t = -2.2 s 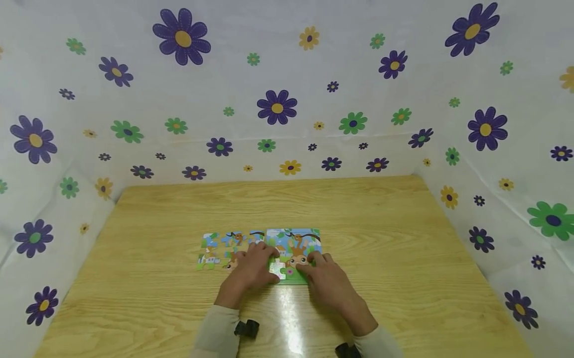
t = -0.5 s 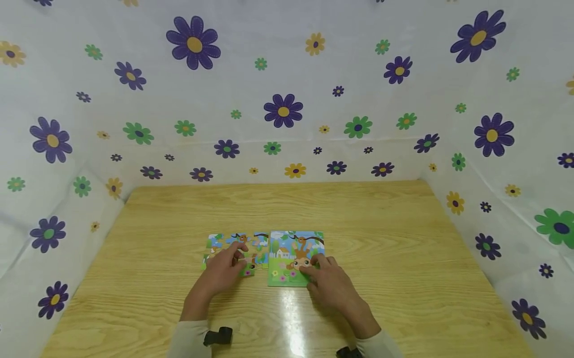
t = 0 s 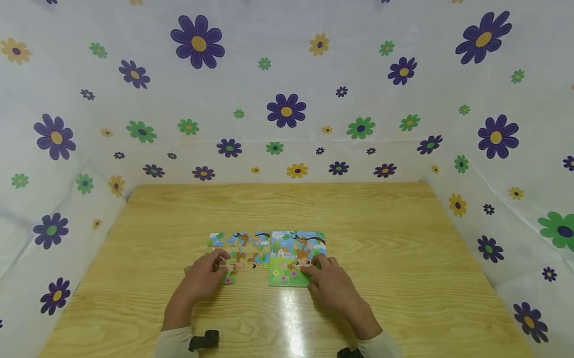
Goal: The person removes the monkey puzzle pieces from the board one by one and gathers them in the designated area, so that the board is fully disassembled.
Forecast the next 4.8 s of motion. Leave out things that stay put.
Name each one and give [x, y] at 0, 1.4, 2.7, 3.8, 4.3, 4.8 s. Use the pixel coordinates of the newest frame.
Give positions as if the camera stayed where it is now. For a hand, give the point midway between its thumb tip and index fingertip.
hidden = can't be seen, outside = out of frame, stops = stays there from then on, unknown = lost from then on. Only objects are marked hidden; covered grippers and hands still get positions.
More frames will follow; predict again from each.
green corner puzzle piece with yellow and pink flowers: [228, 277] hidden [206, 283] stops
green edge puzzle piece with pink flower and monkey chin: [298, 278] [298, 278] [303, 279] [300, 276] [277, 272] [259, 273]
left hand: [233, 260] [246, 259] [298, 269] [298, 267] [275, 262] [257, 265]
right hand: [306, 274] [307, 274] [319, 269] stops

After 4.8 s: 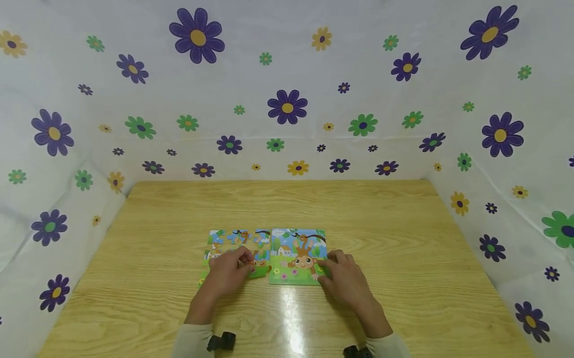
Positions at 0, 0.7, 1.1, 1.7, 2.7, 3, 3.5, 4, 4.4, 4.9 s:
green edge puzzle piece with pink flower and monkey chin: [259, 271] [241, 279] [234, 280] hidden [233, 280] stops
green corner puzzle piece with yellow flower and monkey arm: [317, 273] [317, 273] [317, 273] [317, 273] [317, 273] [317, 273] [317, 273] [319, 273] [315, 268] [298, 266]
left hand: [257, 262] [240, 269] [233, 269] [253, 258] [302, 265] [312, 263] [315, 266] [316, 264] [315, 260] [299, 255]

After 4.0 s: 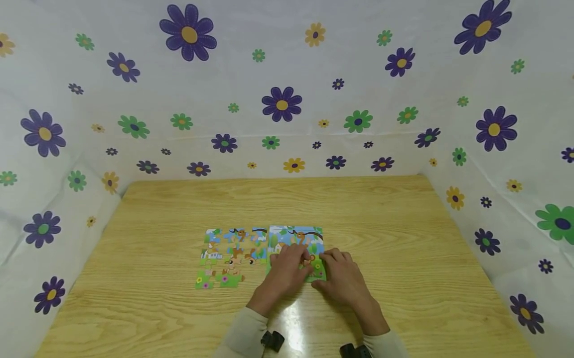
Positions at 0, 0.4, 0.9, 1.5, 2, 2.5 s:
green corner puzzle piece with yellow flower and monkey arm: [316, 270] [312, 265] [295, 263] [270, 271] [257, 276] [257, 279]
left hand: [313, 261] [312, 257] [296, 252] [271, 260] [262, 263] [261, 261]

